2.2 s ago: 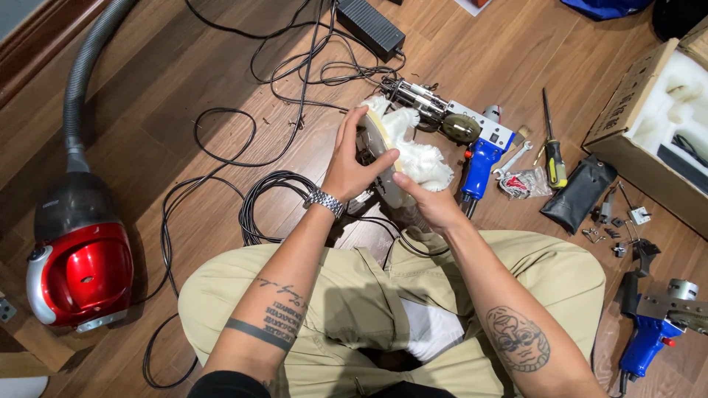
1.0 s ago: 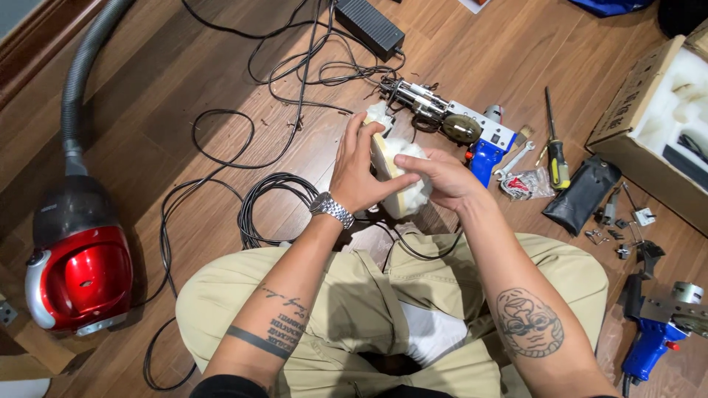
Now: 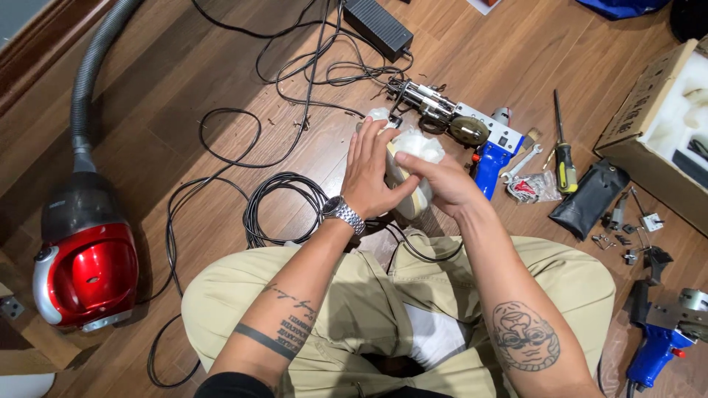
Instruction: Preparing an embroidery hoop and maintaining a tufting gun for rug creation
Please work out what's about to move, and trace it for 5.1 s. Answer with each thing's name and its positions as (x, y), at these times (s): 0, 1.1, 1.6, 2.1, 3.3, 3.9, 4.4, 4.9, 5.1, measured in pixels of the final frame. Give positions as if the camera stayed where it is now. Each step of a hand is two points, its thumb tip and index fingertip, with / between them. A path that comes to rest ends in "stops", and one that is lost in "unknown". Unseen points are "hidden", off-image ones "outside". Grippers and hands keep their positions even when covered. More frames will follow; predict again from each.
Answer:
embroidery hoop with white tufted cloth: (407, 171) (411, 179) (409, 180) (403, 164) (404, 170) (411, 184) (405, 193) (406, 180) (407, 171)
left hand: (418, 178)/(398, 132) (411, 165)/(406, 131) (416, 173)/(394, 131) (409, 171)/(388, 139) (408, 166)/(392, 137) (416, 166)/(398, 143) (408, 165)/(397, 151) (419, 169)/(401, 148) (421, 177)/(400, 143)
right hand: (393, 157)/(399, 152) (396, 154)/(407, 154) (400, 155)/(410, 159) (413, 153)/(415, 157) (399, 143)/(431, 140) (406, 165)/(415, 161) (407, 155)/(435, 135) (414, 154)/(446, 128) (432, 159)/(444, 127)

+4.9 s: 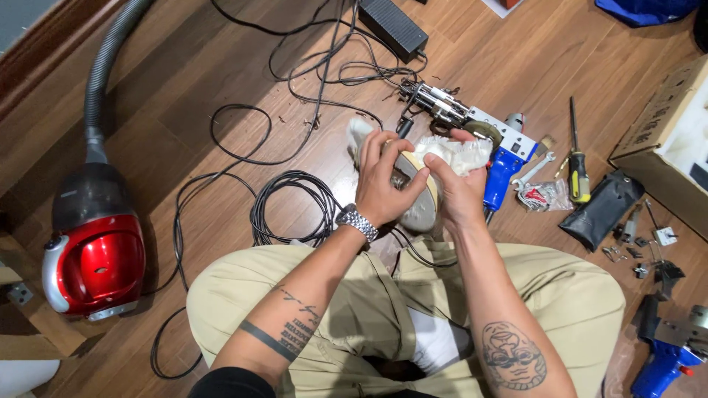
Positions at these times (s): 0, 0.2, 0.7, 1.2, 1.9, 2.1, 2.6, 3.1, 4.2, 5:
embroidery hoop with white tufted cloth: (414, 182) (415, 174) (419, 174) (416, 172) (423, 182) (424, 181) (424, 187) (425, 178) stops
left hand: (428, 172)/(410, 151) (429, 181)/(409, 145) (443, 196)/(414, 155) (436, 182)/(416, 154) (442, 190)/(418, 157) (439, 185)/(419, 159) (444, 197)/(423, 161) (448, 203)/(420, 157) (449, 212)/(425, 162) (453, 218)/(427, 148)
right hand: (423, 157)/(456, 132) (441, 163)/(454, 130) (423, 172)/(430, 171) (426, 159)/(432, 164) (429, 171)/(432, 167) (431, 162)/(436, 163) (434, 166)/(438, 167) (429, 164)/(443, 155) (435, 169)/(446, 166) (425, 170)/(444, 156)

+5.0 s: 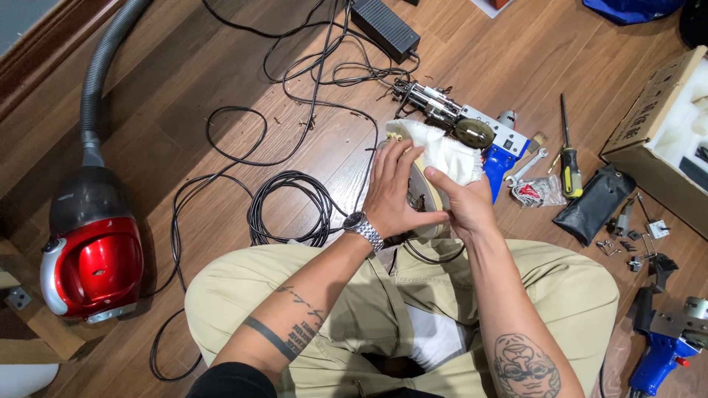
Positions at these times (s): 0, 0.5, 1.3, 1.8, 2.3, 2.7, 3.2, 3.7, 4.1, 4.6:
embroidery hoop with white tufted cloth: (426, 179) (424, 174) (418, 168) (413, 167) (418, 170) (419, 174) (421, 173) (431, 184) stops
left hand: (450, 216)/(423, 147) (440, 206)/(419, 160) (437, 190)/(394, 119) (433, 186)/(391, 127) (441, 187)/(396, 132) (439, 176)/(406, 138) (440, 174)/(408, 140) (456, 185)/(410, 145) (435, 182)/(419, 150) (411, 171)/(416, 168)
right hand: (421, 169)/(440, 155) (435, 162)/(456, 154) (418, 164)/(436, 146) (415, 159)/(431, 148) (428, 157)/(449, 139) (418, 155)/(442, 134) (431, 148)/(457, 137) (491, 143)/(512, 121) (440, 169)/(440, 161) (444, 176)/(439, 167)

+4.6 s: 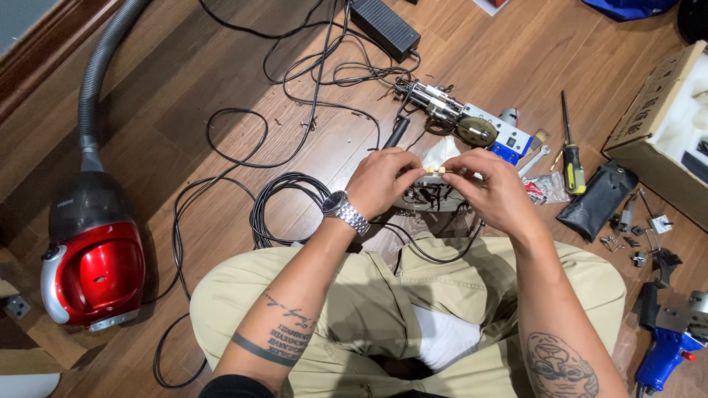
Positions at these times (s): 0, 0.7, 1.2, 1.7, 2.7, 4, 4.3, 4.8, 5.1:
left hand: (416, 174)/(421, 171) (421, 175)/(418, 175) (414, 179)/(414, 186) (418, 178)/(415, 184) (419, 182)/(413, 186) stops

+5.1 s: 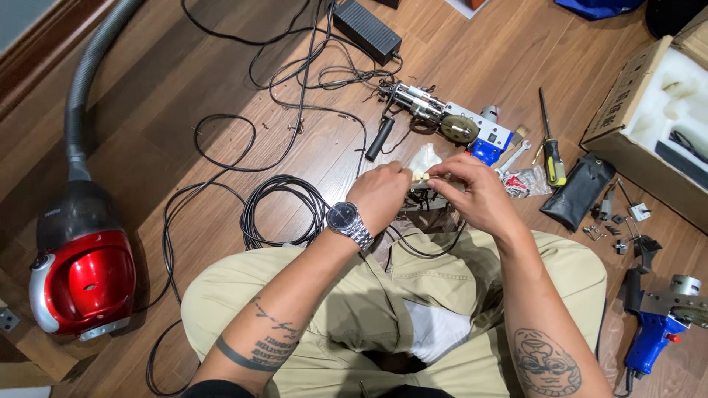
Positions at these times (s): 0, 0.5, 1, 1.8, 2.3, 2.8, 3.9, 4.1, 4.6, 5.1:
left hand: (397, 181)/(398, 189) (401, 180)/(404, 189) (402, 177)/(403, 186) (410, 174)/(407, 178) (409, 170)/(407, 177) (404, 171)/(402, 183) (405, 175)/(404, 184) stops
right hand: (433, 185)/(428, 176) (439, 187)/(434, 180) (445, 192)/(441, 182) (444, 192)/(440, 185) (444, 191)/(441, 183) (446, 190)/(442, 183) (444, 192)/(441, 183) stops

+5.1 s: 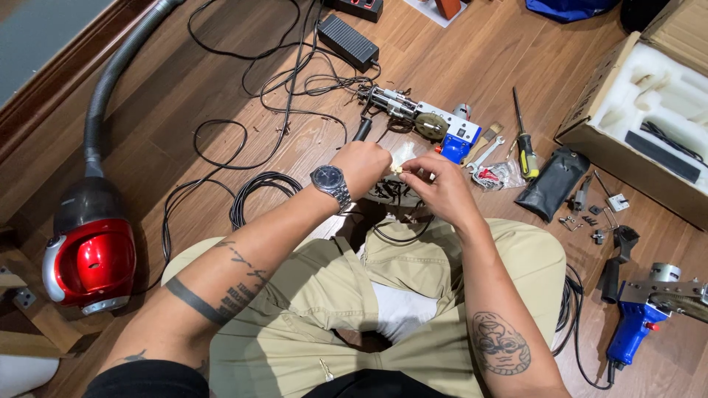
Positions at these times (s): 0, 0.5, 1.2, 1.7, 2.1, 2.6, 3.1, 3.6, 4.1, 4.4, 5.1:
embroidery hoop with white tufted cloth: (396, 182) (396, 187) (389, 187) (400, 189) (375, 172) (370, 169) (368, 173) (319, 151) (288, 124) stops
left hand: (378, 165)/(375, 172) (387, 184)/(388, 160) (404, 191)/(380, 171) (410, 201)/(386, 153) (368, 172)/(341, 169) (364, 183)/(328, 170) (321, 133)/(319, 138) (282, 120)/(291, 136) (232, 109)/(248, 117) (237, 106)/(245, 117) (238, 96)/(238, 115)
right hand: (405, 178)/(403, 170) (402, 177)/(402, 183) (391, 166)/(392, 171) (407, 155)/(410, 161) (419, 134)/(412, 117) (396, 179)/(416, 132) (406, 131)/(399, 126) (458, 120)/(465, 121) (448, 132)/(441, 154) (459, 125)/(438, 145) (438, 133)/(429, 148)

